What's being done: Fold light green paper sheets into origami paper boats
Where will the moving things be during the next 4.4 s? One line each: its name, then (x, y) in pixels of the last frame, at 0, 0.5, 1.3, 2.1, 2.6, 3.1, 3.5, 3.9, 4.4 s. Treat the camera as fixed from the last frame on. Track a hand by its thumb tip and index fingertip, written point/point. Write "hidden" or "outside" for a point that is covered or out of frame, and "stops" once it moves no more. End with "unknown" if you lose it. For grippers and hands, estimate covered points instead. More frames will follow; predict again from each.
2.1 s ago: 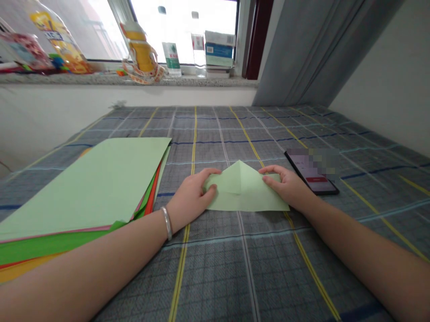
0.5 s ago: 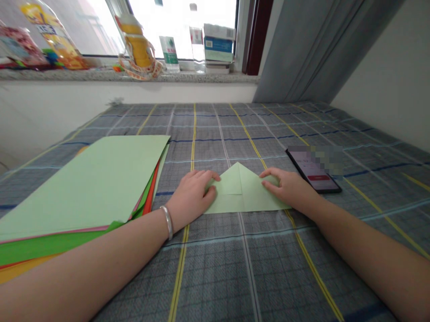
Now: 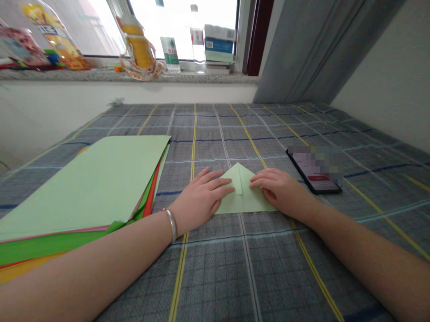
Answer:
folded light green paper: (241, 191) (241, 186) (241, 185) (241, 185) (241, 185) (240, 185) (240, 184) (240, 181) (239, 180)
left hand: (221, 196)/(236, 192) (233, 220)/(245, 197) (231, 207)/(236, 205) (231, 208)/(235, 203) (230, 205)/(232, 201) (228, 205)/(233, 200) (229, 203)/(229, 200) (226, 190)/(223, 191) (226, 185)/(222, 186)
right hand: (265, 188)/(251, 190) (253, 215)/(243, 199) (257, 203)/(253, 206) (258, 199)/(253, 199) (257, 203)/(255, 203) (254, 207)/(260, 206) (256, 198)/(257, 199) (255, 186)/(258, 188) (252, 181)/(256, 182)

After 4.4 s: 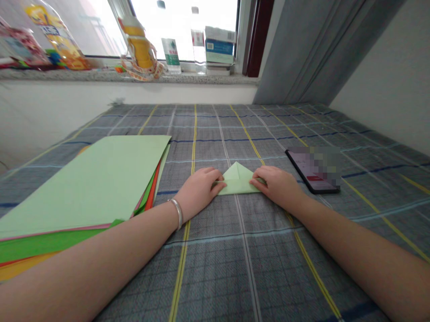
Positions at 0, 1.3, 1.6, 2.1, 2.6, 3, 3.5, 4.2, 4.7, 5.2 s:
left hand: (225, 185)/(222, 186) (227, 185)/(221, 184) (224, 183)/(223, 183) (237, 209)/(248, 192) (238, 210)/(249, 190) (239, 212)/(251, 193) stops
right hand: (252, 181)/(256, 182) (246, 182)/(252, 182) (246, 182)/(252, 181) (248, 180)/(252, 181) (269, 186)/(266, 179) (269, 185)/(271, 182) (267, 180)/(265, 181) (259, 195)/(258, 196) (271, 191)/(268, 194) (284, 186)/(283, 191)

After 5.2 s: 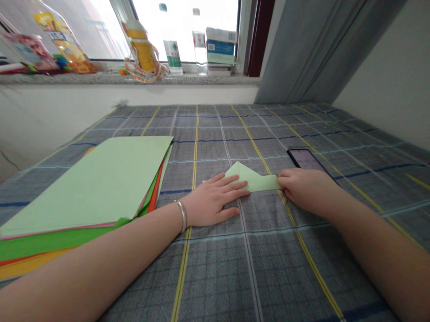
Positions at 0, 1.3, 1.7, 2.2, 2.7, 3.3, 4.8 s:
right hand: (286, 186)/(285, 190) (255, 191)/(255, 193) (259, 191)/(259, 194) (260, 192)/(259, 195) (261, 191)/(259, 190) (265, 187)/(268, 177) (261, 183)/(264, 184)

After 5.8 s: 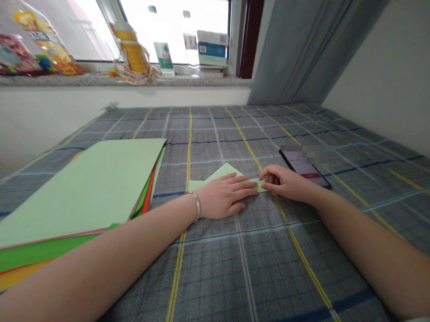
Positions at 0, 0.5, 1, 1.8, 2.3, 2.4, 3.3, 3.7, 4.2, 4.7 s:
folded light green paper: (229, 174) (229, 173) (229, 173) (228, 173) (228, 173) (228, 173) (231, 179) (227, 181) (232, 172) (250, 181)
left hand: (244, 206)/(259, 194) (244, 207)/(260, 193) (244, 206)/(259, 193) (245, 206)/(258, 193) (244, 206)/(257, 195) (244, 206)/(256, 195) (230, 208)/(236, 188) (215, 196)/(211, 175) (210, 187)/(212, 163) (217, 194)/(225, 193)
right hand: (261, 185)/(261, 181) (260, 184)/(257, 179) (260, 183)/(256, 180) (258, 189)/(248, 168) (266, 188)/(252, 166) (269, 188)/(253, 167) (255, 190)/(243, 175) (248, 192)/(241, 178) (253, 184)/(249, 160) (269, 169)/(265, 172)

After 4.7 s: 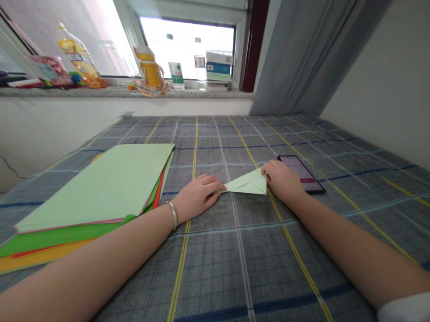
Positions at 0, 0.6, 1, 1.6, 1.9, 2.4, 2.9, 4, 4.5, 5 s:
left hand: (219, 193)/(226, 192) (222, 198)/(225, 193) (221, 197)/(224, 191) (221, 198)/(224, 191) (222, 199)/(225, 191) (219, 196)/(225, 190) (221, 197)/(227, 190) (217, 200)/(229, 196) (222, 200)/(234, 195) (223, 202)/(225, 201)
right hand: (267, 173)/(263, 176) (270, 177)/(264, 181) (242, 201)/(240, 197) (230, 193)/(234, 196) (228, 197)/(230, 198) (228, 202)/(227, 201) (230, 205)/(228, 204) (250, 181)/(248, 170) (251, 183)/(245, 183) (240, 202)/(238, 191)

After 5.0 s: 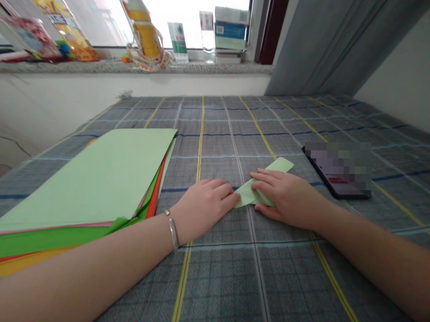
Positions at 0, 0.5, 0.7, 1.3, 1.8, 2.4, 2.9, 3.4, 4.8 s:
folded light green paper: (259, 185) (248, 163) (242, 163) (222, 169) (216, 172) stops
left hand: (234, 205)/(236, 202) (227, 189)/(237, 175) (232, 191)/(242, 189) (242, 220)/(257, 199) (236, 206)/(245, 201) (233, 205)/(243, 200) (234, 207)/(248, 201) (241, 219)/(250, 201) (238, 217)/(244, 201)
right hand: (256, 205)/(253, 190) (253, 202)/(249, 195) (251, 200)/(245, 183) (256, 198)/(252, 195) (254, 199)/(255, 199) (252, 194)/(256, 197) (252, 193)/(257, 196) (255, 191)/(252, 188) (268, 202)/(268, 206)

